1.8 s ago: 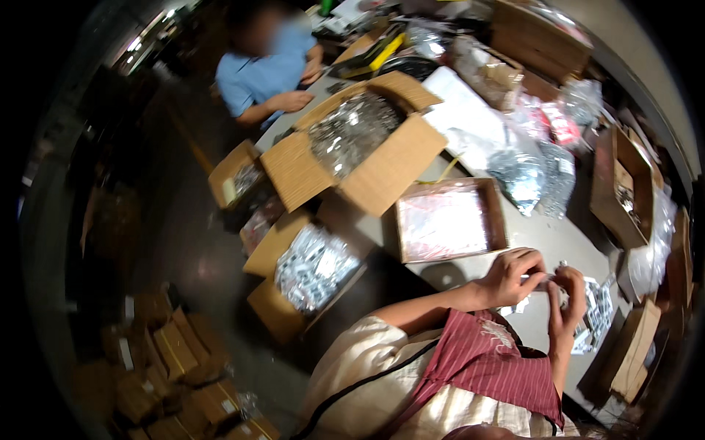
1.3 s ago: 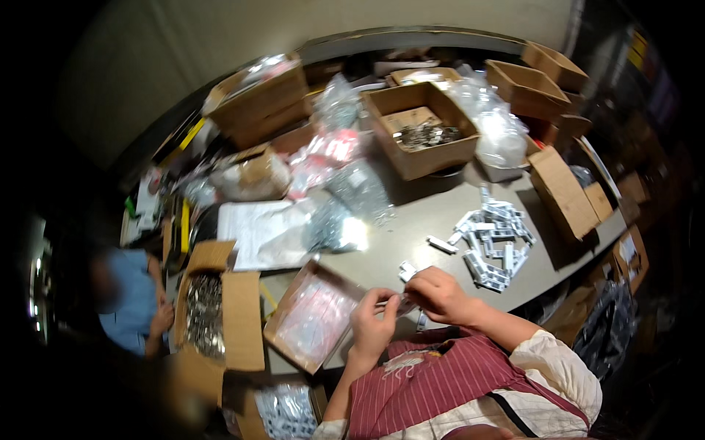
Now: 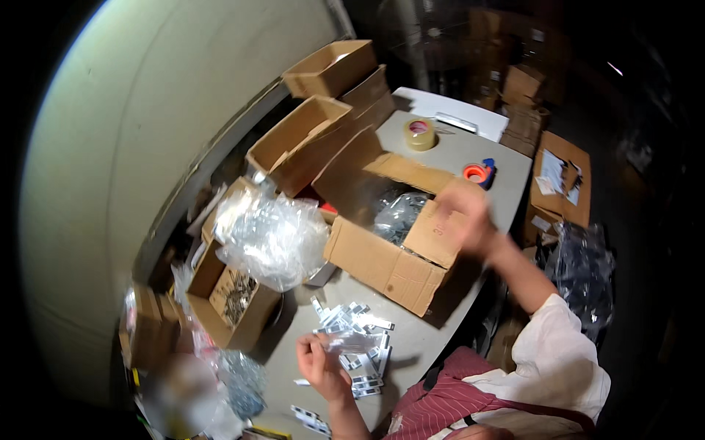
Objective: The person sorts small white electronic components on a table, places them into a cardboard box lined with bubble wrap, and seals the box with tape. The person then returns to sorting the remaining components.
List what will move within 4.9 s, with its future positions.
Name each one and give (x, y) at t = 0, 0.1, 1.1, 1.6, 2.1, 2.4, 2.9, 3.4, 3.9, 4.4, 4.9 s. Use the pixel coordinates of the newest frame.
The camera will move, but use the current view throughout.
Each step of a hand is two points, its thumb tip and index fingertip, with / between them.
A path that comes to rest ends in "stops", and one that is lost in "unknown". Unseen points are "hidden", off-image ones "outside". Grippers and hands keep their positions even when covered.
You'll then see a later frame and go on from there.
orange and blue tape dispenser: (477, 173) (477, 173) (502, 339) outside outside outside outside outside outside outside outside
small clear bag of components: (350, 343) (356, 357) outside hidden hidden hidden hidden hidden hidden hidden hidden
left hand: (315, 340)/(317, 337) (326, 334)/(328, 331) outside outside outside outside outside outside outside outside outside
right hand: (443, 213)/(443, 205) (482, 145)/(484, 143) (470, 341)/(467, 339) outside outside outside outside outside outside outside outside

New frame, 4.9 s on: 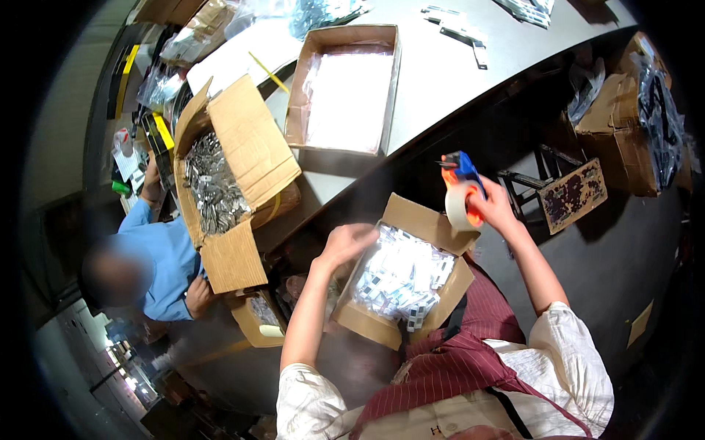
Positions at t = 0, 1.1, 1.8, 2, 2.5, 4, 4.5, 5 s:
cardboard box of bagged white components: (403, 274) (404, 277) (401, 273) (400, 273) (407, 274) (401, 298) (398, 289) (395, 291)
orange and blue tape dispenser: (463, 195) (405, 215) (414, 211) (415, 215) (420, 222) (464, 286) (434, 321) (387, 340)
left hand: (377, 233)/(370, 232) (364, 215)/(373, 217) (352, 235)/(349, 243) (360, 244)/(355, 255) (388, 242)/(395, 221) (425, 307)/(420, 301) (388, 330)/(394, 331) (374, 327)/(369, 319)
right hand: (469, 196)/(467, 183) (405, 209)/(395, 197) (419, 207)/(402, 197) (420, 212)/(402, 200) (424, 218)/(404, 206) (469, 296)/(468, 274) (434, 332)/(438, 315) (381, 348)/(385, 339)

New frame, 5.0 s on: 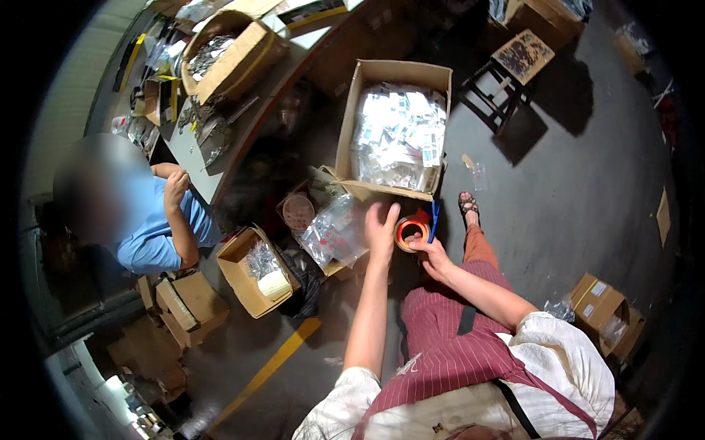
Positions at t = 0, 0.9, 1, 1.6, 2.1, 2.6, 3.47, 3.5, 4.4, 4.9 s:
cardboard box of bagged white components: (397, 130) (397, 130) (397, 130) (390, 134) (398, 130) (392, 127) (397, 113) (397, 111) (402, 109) (394, 124)
orange and blue tape dispenser: (414, 231) (407, 213) (411, 214) (414, 201) (304, 181) (319, 144) (362, 64) (363, 63) (444, 61) (479, 94)
left hand: (391, 206)/(384, 207) (377, 225)/(376, 221) (388, 226)/(384, 225) (416, 185)/(407, 199) (429, 188)/(423, 192) (343, 170)/(323, 174) (366, 89)/(332, 84) (366, 84)/(333, 79) (366, 79)/(361, 60) (454, 102)/(449, 96)
right hand: (411, 244)/(412, 233) (395, 230)/(376, 240) (401, 230)/(383, 250) (404, 193)/(416, 213) (297, 189)/(305, 194) (304, 143)/(304, 155) (347, 53)/(349, 57) (347, 53)/(349, 56) (454, 50)/(431, 59) (499, 91)/(472, 82)

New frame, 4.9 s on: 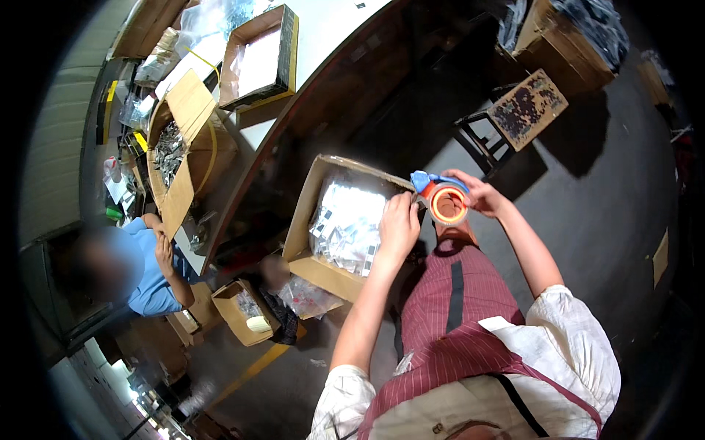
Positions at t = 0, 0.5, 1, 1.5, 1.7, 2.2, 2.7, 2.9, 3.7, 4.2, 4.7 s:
orange and blue tape dispenser: (444, 199) (436, 205) (423, 215) (416, 315) (390, 315) (335, 333) (332, 301) (316, 309) (320, 290) (300, 275) (297, 270)
left hand: (413, 206)/(410, 197) (411, 195)/(405, 196) (405, 172)/(390, 191) (384, 273)/(374, 251) (364, 297)/(361, 292) (352, 303)/(350, 289) (319, 298)/(315, 288) (303, 302)/(297, 286) (350, 287)/(332, 286) (353, 279)/(331, 273) (371, 285)/(367, 291)
right hand: (467, 201)/(442, 176) (449, 204)/(436, 182) (434, 218)/(424, 200) (418, 330)/(419, 309) (389, 330)/(396, 305) (324, 321)/(326, 317) (347, 349)/(344, 341) (329, 309)/(292, 313) (314, 288)/(321, 305) (288, 271)/(293, 281) (289, 272)/(294, 274)

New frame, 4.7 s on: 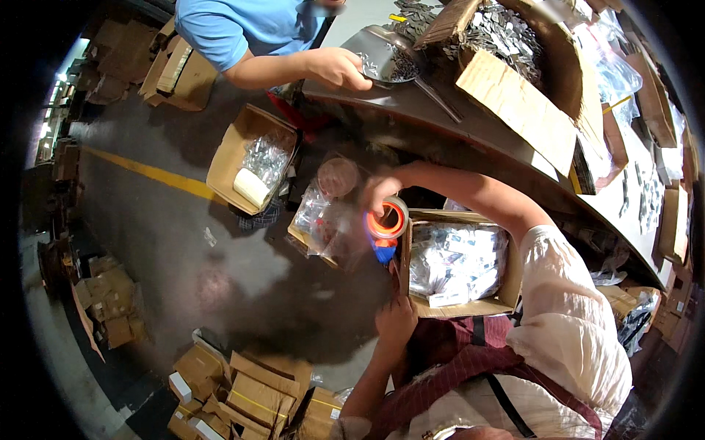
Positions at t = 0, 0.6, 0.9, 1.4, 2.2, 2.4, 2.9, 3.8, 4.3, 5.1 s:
cardboard box of bagged white components: (460, 263) (460, 275) (455, 276) (465, 273) (470, 276) (464, 275) (460, 286) (463, 273) (459, 264) (497, 267)
orange and blue tape dispenser: (386, 224) (408, 239) (469, 200) (517, 202) (567, 216) (559, 222) (533, 244) (526, 286) (584, 286) (650, 275)
left hand: (410, 302)/(403, 302) (415, 333)/(410, 340) (412, 338)/(401, 343) (396, 257)/(395, 248) (453, 237)/(456, 222) (455, 237)/(456, 226) (452, 274)/(457, 264) (419, 257)/(414, 253) (401, 237)/(394, 219) (508, 259)/(528, 240)
right hand: (381, 217)/(373, 218) (376, 228)/(379, 226) (440, 194)/(419, 185) (467, 213)/(441, 201) (508, 198)/(481, 189) (506, 193)/(484, 189) (474, 224)/(465, 224) (538, 248)/(525, 235) (561, 258)/(556, 234) (603, 263)/(601, 261)

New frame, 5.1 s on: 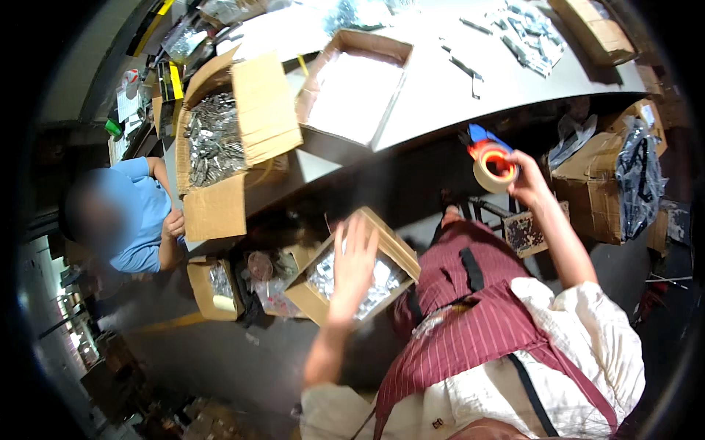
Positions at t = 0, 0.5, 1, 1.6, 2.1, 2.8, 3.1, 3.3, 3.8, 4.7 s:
cardboard box of bagged white components: (354, 272) (357, 268) (372, 247) (359, 261) (364, 272) (354, 279) (355, 279) (354, 278) stops
orange and blue tape dispenser: (492, 163) (585, 126) (659, 125) (633, 92) (625, 67) (631, 70) (631, 70) hidden hidden hidden
left hand: (370, 253)/(373, 226) (390, 278)/(390, 258) (399, 254)/(402, 247) (410, 263)/(400, 257) (424, 290)/(403, 296) (420, 280)/(413, 282) (423, 288)/(418, 291) (423, 287)/(419, 291) (423, 282)/(419, 286) (347, 331)/(340, 326)
right hand: (508, 157)/(505, 157) (560, 154)/(553, 152) (629, 153)/(616, 140) (633, 96)/(621, 99) (615, 69)/(610, 70) (583, 103)/(579, 103) (536, 136)/(529, 139) (517, 138)/(512, 141) (514, 122)/(511, 120) (510, 124)/(506, 124)

